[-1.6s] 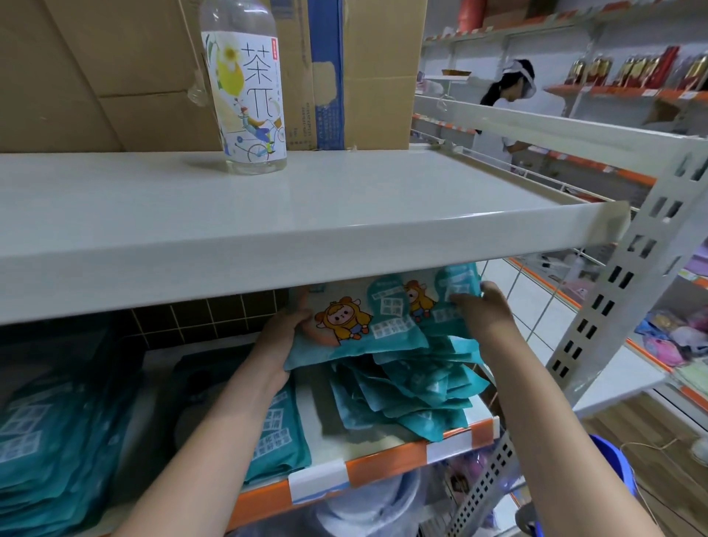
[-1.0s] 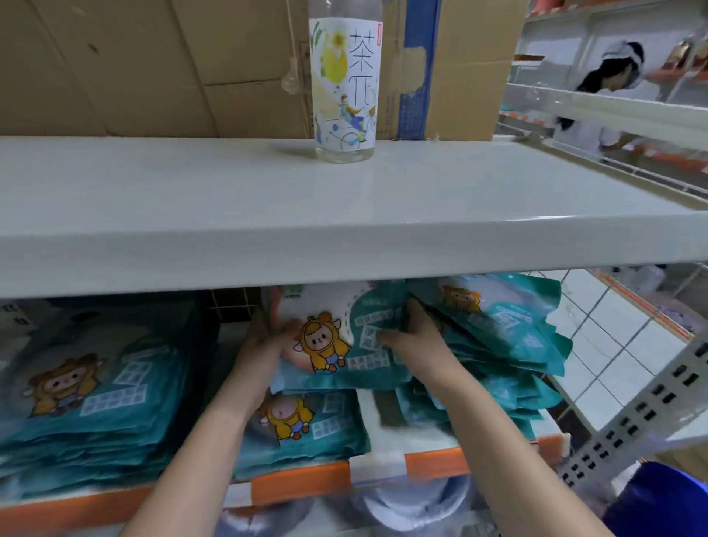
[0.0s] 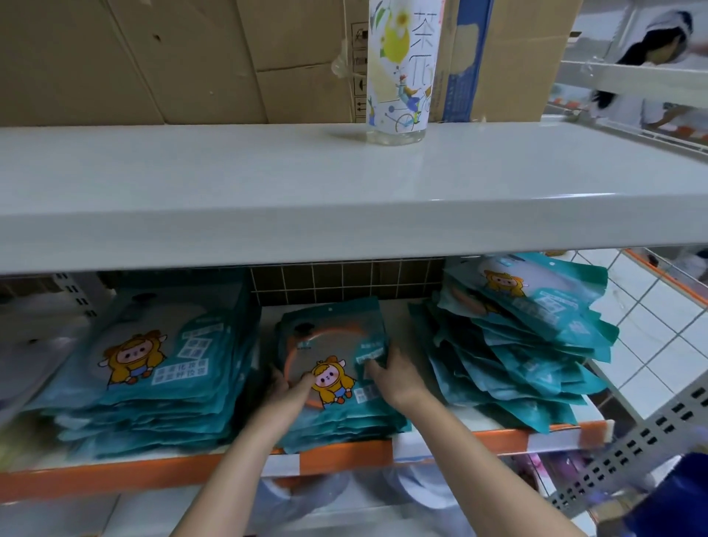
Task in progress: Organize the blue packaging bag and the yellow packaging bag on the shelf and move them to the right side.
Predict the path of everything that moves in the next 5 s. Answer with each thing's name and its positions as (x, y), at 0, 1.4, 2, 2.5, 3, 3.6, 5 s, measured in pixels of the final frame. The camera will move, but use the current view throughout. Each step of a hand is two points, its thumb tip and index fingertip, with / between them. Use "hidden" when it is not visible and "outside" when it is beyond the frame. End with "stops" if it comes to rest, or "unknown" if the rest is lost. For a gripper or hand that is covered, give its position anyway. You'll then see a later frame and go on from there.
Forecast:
teal bag bunch with orange ring: (331, 357) (376, 360) (376, 360) (376, 360) (376, 360) (376, 360) hidden
teal bag with orange ring: (473, 302) (458, 297) (468, 309) (458, 322) (449, 334) hidden hidden
teal bag with white disc: (531, 286) (554, 283) (567, 293) (554, 296) (539, 299) (415, 313) (349, 355)
left hand: (312, 372)/(270, 363) (414, 293)/(417, 290) (421, 329)/(422, 323) unknown
right hand: (365, 361)/(377, 351) (597, 299)/(593, 289) (620, 309)/(608, 307) unknown

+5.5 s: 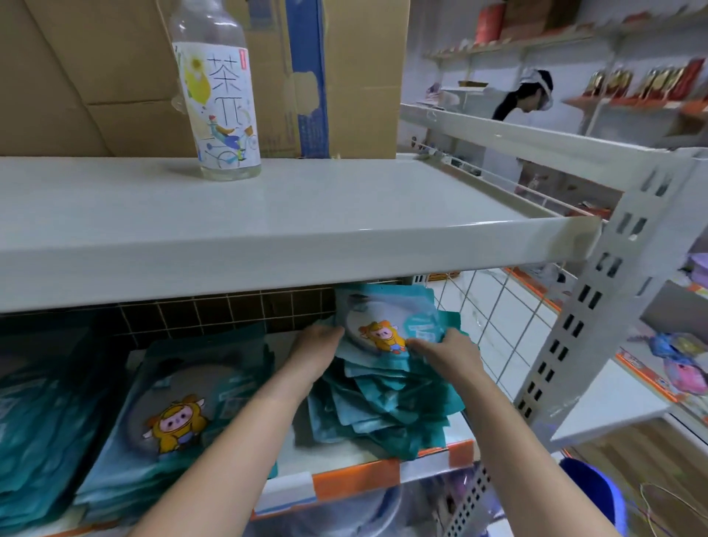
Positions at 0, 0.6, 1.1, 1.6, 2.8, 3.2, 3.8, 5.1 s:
teal bag bunch with grey ring: (387, 323) (382, 325) (306, 330) (179, 371) (199, 389) (179, 402) (179, 402) hidden
teal bag bunch with yellow ring: hidden hidden (414, 327) (414, 327) (412, 331) (395, 328) (399, 327) (245, 355)
left hand: (340, 324)/(349, 339) (348, 319)/(328, 328) (279, 318)/(250, 295) (167, 388)/(137, 351) (209, 356)/(190, 343) (342, 324)/(324, 309) (363, 324)/(347, 333) (220, 338)/(194, 334)
right hand: (402, 342)/(428, 352) (421, 322)/(417, 310) (349, 332)/(347, 299) (227, 375)/(239, 337) (317, 335)/(323, 322) (415, 341)/(434, 367) (412, 337)/(420, 333) (279, 339)/(284, 326)

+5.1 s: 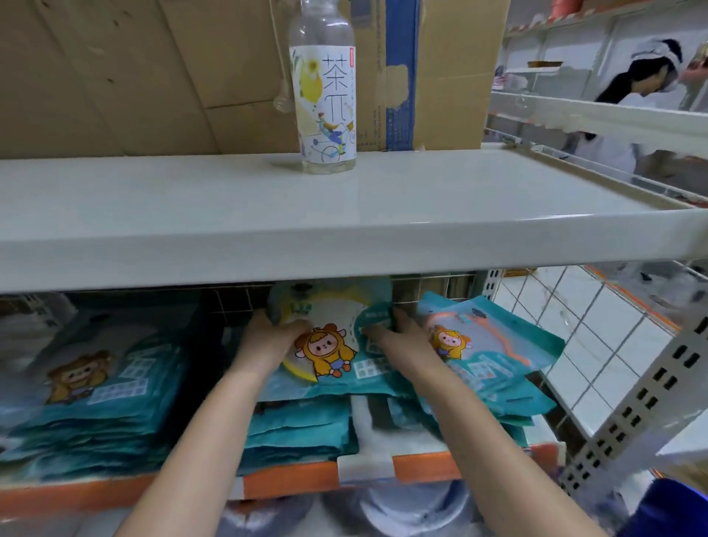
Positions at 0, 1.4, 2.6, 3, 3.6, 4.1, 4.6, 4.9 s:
teal bag bunch with yellow ring: (330, 338) (280, 362) (280, 362) (280, 362) hidden hidden hidden hidden
teal bag bunch with orange ring: (481, 343) (477, 338) (472, 315) (457, 319) (286, 350) (276, 353) (267, 356) (267, 356)
left hand: (313, 320)/(287, 315) (437, 321)/(405, 312) (445, 319)/(424, 281) (437, 312)/(395, 289) (270, 339)/(241, 348) (361, 318)/(335, 304) (429, 351)/(429, 356) (435, 349)/(421, 345)
right hand: (367, 324)/(370, 313) (504, 340)/(528, 371) (512, 312)/(514, 295) (490, 310)/(504, 291) (327, 340)/(332, 326) (425, 325)/(438, 314) (481, 362)/(496, 371) (481, 359)/(493, 359)

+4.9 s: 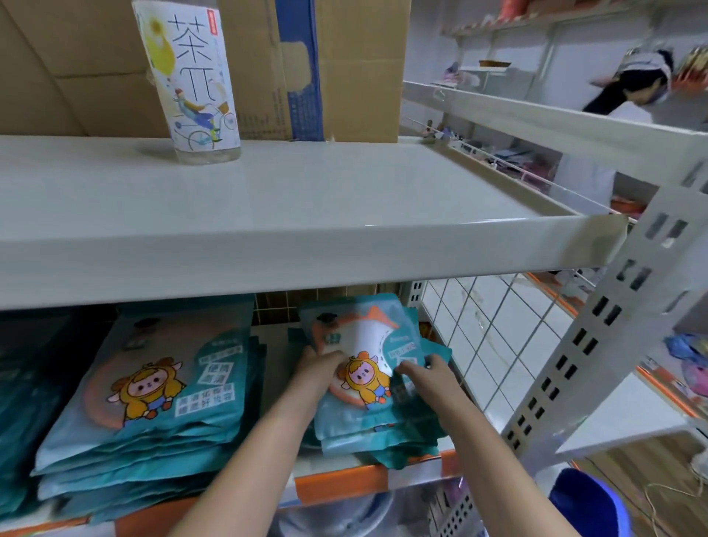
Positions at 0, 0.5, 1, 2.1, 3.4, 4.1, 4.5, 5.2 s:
teal bag bunch with orange ring: (363, 363) (368, 336) (337, 327) (154, 360) (150, 358) (150, 358) (150, 358) hidden
teal bag bunch with white disc: hidden (356, 411) (356, 411) (335, 394) (364, 395) (358, 372) (360, 362) (159, 333)
left hand: (348, 357)/(337, 352) (367, 342)/(322, 318) (294, 296)/(285, 304) (199, 314)/(179, 293) (349, 378)/(316, 370) (355, 375)/(294, 340) (357, 370)/(302, 341) (133, 295)/(140, 298)
right hand: (396, 365)/(410, 363) (385, 354)/(398, 330) (385, 301)/(373, 306) (299, 342)/(317, 335) (384, 373)/(402, 355) (389, 375)/(399, 338) (392, 370)/(403, 339) (241, 306)/(238, 312)

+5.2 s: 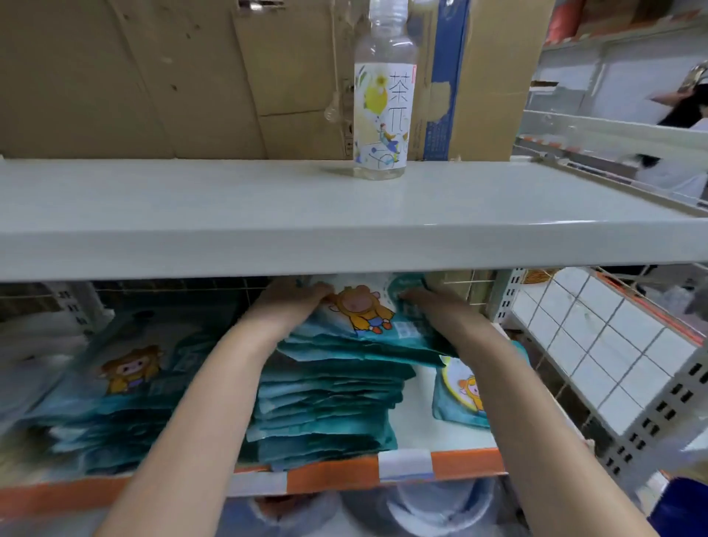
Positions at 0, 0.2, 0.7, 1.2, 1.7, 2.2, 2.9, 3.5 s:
teal bag bunch with white disc: (360, 310) (330, 310) (338, 319) stops
teal bag with yellow ring: (470, 385) (470, 385) (470, 385) (508, 381) (502, 373) (511, 335) (353, 326) (57, 360)
left hand: (336, 281)/(324, 285) (303, 290)/(301, 307) (308, 304)/(286, 295) (497, 333)/(480, 315) (463, 378)/(444, 377) (451, 346)/(441, 337) (321, 292)/(320, 292) (124, 333)/(111, 324)
right hand: (405, 294)/(405, 299) (373, 296)/(370, 296) (392, 302)/(380, 314) (498, 354)/(499, 364) (511, 388)/(528, 387) (515, 353)/(515, 335) (414, 289)/(408, 277) (190, 342)/(216, 327)

